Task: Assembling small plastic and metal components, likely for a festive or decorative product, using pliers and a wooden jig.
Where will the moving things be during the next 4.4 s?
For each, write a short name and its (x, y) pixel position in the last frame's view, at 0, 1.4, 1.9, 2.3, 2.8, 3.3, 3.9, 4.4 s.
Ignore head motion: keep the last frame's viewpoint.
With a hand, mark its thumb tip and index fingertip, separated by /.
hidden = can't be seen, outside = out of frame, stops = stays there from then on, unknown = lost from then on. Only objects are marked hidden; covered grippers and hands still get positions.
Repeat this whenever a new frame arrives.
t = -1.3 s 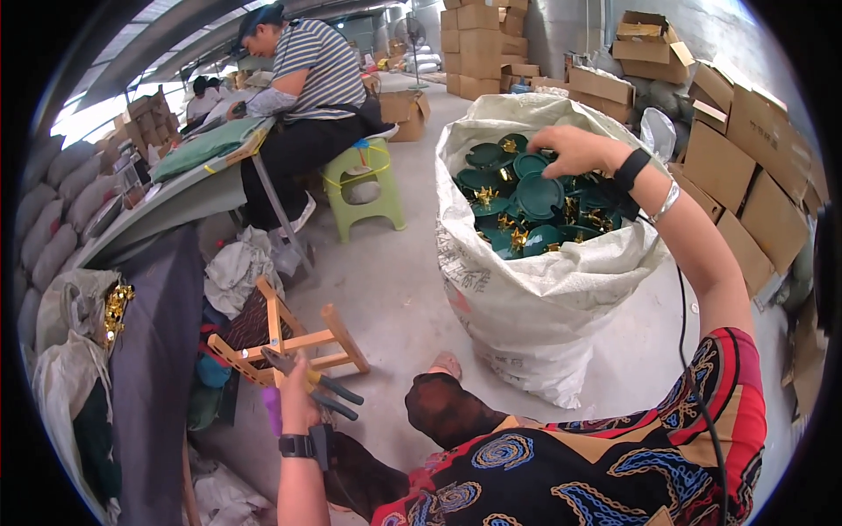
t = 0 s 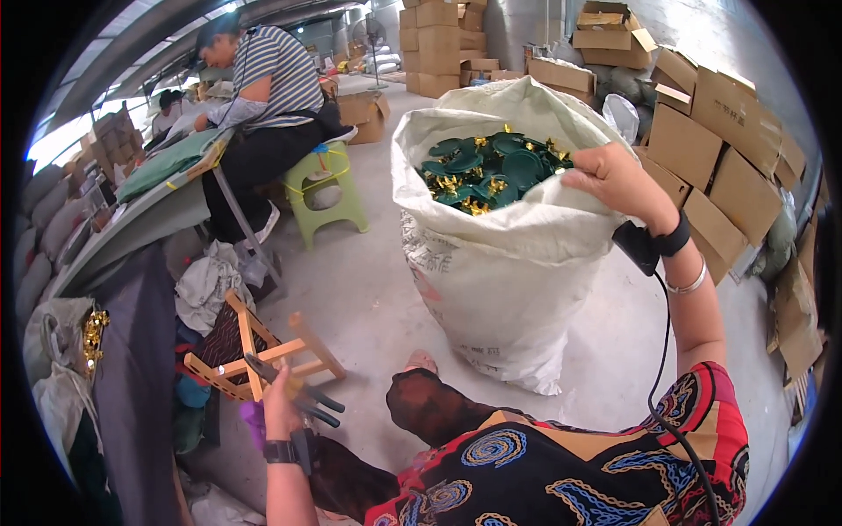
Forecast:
pliers with yellow and green handles: (296, 388) (283, 389) (286, 390) (281, 394) (283, 392) (287, 393) (264, 403) (243, 400)
large white woven sack of green discs: (503, 237) (503, 247) (500, 251) (495, 247) (382, 353) stops
left hand: (283, 366)/(288, 368) (275, 371)/(278, 372) (275, 372)/(277, 372) (273, 375)/(272, 373) (275, 374)/(273, 371) (275, 375)/(273, 371) (262, 387)/(264, 386) (251, 397)/(256, 396)
right hand: (568, 183)/(591, 179) (409, 226)/(421, 212) (429, 160)/(437, 170) (502, 145)/(484, 133) (435, 152)/(437, 146) (309, 167)/(261, 119) unknown

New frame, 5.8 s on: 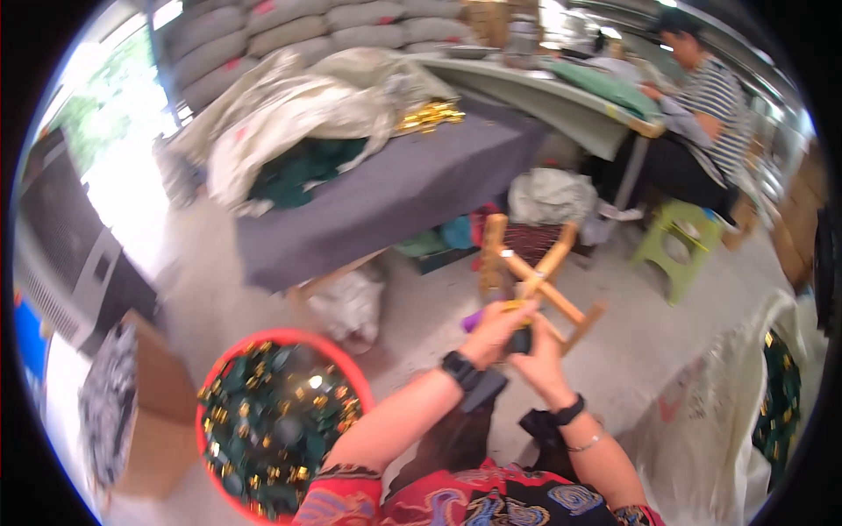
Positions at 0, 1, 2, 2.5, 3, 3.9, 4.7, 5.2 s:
pliers with yellow and green handles: (516, 313) (584, 311) (594, 318) (591, 316) (577, 332) (623, 320) (604, 318) (598, 325)
metal rod punch: (507, 292) (554, 347) (541, 352) (535, 350) (529, 365) (556, 346) (537, 343) (527, 358)
left hand: (533, 300)/(537, 306) (546, 320)/(549, 311) (248, 424)/(233, 422) (287, 416)/(265, 407) (279, 421)/(260, 418) (551, 327)/(559, 320) (483, 113)/(451, 70) unknown
right hand: (515, 352)/(528, 311) (564, 341)/(563, 308) (579, 347)/(574, 319) (564, 353)/(564, 325) (552, 364)/(550, 344) (598, 362)/(588, 329) (579, 348)/(578, 321) (574, 359)/(569, 332)

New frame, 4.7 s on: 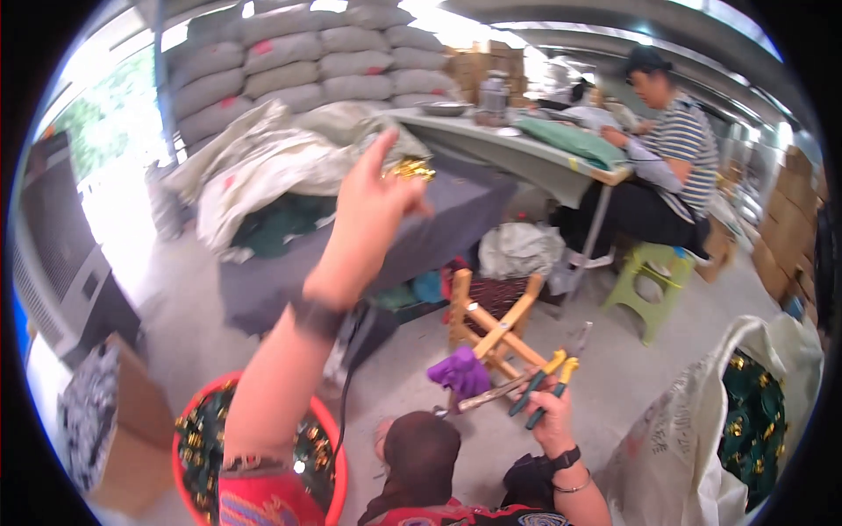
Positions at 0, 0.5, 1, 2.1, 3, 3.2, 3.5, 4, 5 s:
metal rod punch: (495, 393) (484, 407) (484, 397) (504, 404) (487, 407) (486, 407) (481, 411) (483, 409) hidden
right hand: (535, 396)/(535, 372) (529, 406)/(525, 382) (523, 398)/(518, 373) (549, 403)/(545, 375) (532, 405)/(528, 379) (530, 406)/(529, 383) (527, 410)/(523, 383) (524, 409)/(525, 383) (514, 401)/(517, 386)

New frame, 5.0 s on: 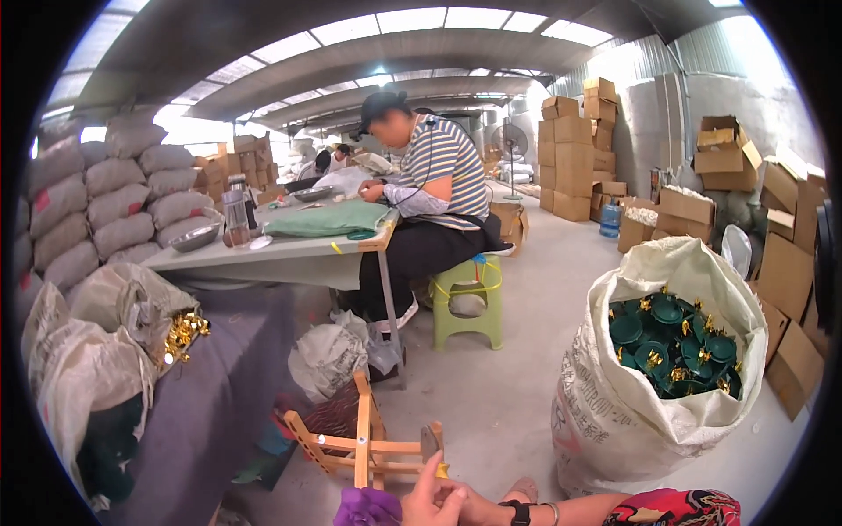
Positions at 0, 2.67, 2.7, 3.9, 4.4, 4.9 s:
left hand: (460, 488)/(439, 452) (383, 469)/(370, 442) (386, 471)/(371, 444) (402, 475)/(383, 448) (406, 474)/(387, 448) (412, 474)/(390, 447)

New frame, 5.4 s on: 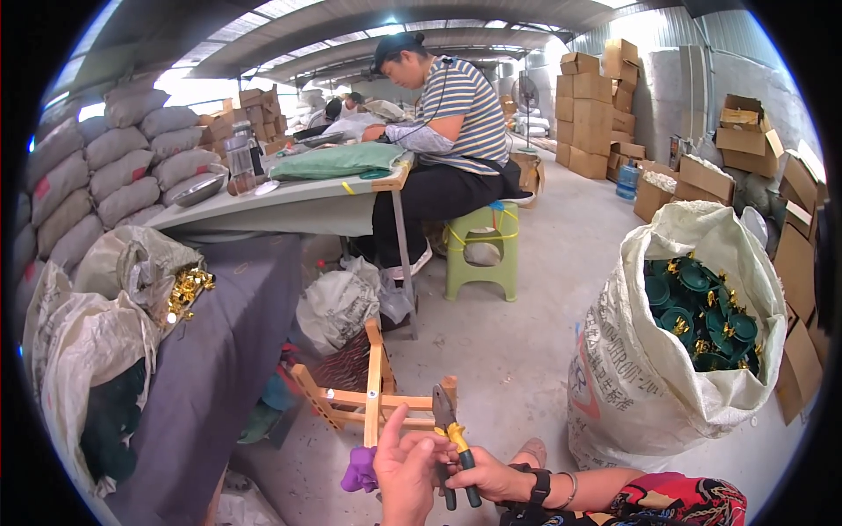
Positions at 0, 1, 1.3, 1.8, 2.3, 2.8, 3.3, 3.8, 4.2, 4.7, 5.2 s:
pliers with yellow and green handles: (450, 437) (454, 434) (456, 433) (454, 441) (469, 427) (467, 418) (455, 423) (475, 427) (474, 414) (428, 384) (359, 425)
metal rod punch: hidden hidden hidden hidden hidden (440, 487) (429, 491) (437, 492) (430, 479) (380, 437) (348, 448)
green plastic disc with gold ornament: hidden hidden hidden hidden hidden hidden hidden hidden outside (366, 454) (368, 446)
left hand: (428, 440)/(402, 409) (433, 439)/(409, 408) (433, 440)/(409, 409) (440, 438)/(415, 410) (440, 422)/(416, 393) outside outside unknown
right hand: (447, 481)/(433, 463) (450, 480)/(428, 454) (452, 480)/(433, 457) (446, 484)/(440, 469) (467, 466)/(452, 448) (474, 454)/(451, 435) (459, 462)/(439, 441) (470, 470)/(449, 450) (469, 459)/(449, 435) (413, 436)/(400, 399) (380, 447)/(347, 427)

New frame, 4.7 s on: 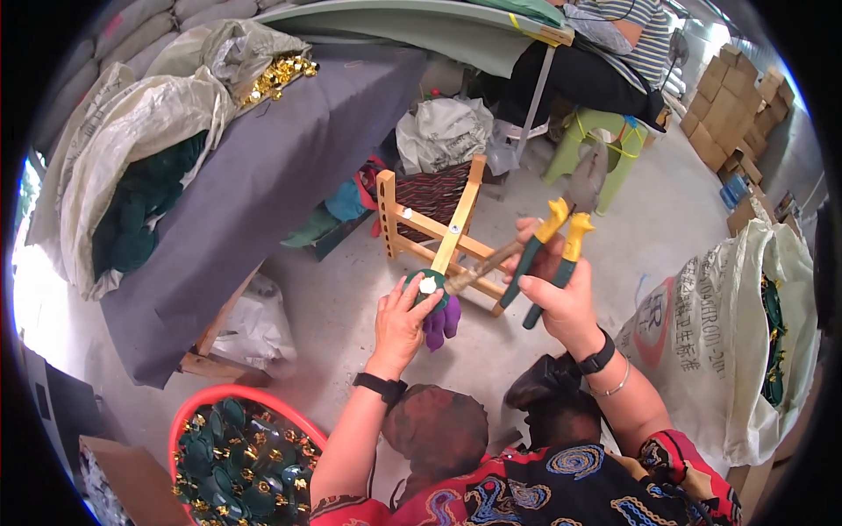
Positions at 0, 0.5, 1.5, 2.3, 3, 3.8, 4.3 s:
pliers with yellow and green handles: (563, 229) (459, 246) (496, 250) (422, 261) (489, 260) (521, 287) (542, 274)
metal rod punch: (482, 267) (433, 268) (439, 262) (446, 252) (455, 238) (472, 327) (492, 303)
green plastic disc with gold ornament: (428, 288) (433, 281) (438, 292) (626, 326) (795, 347) hidden hidden
left hand: (421, 311)/(442, 293) (430, 307)/(447, 287) (443, 285)/(439, 279) (440, 285)/(440, 272) (784, 301)/(792, 238) (264, 460)/(251, 453) (326, 353)/(325, 328)
right hand: (522, 279)/(521, 233) (468, 280)/(445, 242) (541, 273)/(492, 213) (434, 297)/(429, 254) (502, 308)/(530, 266) (504, 333)/(499, 295) (517, 315)/(520, 280)

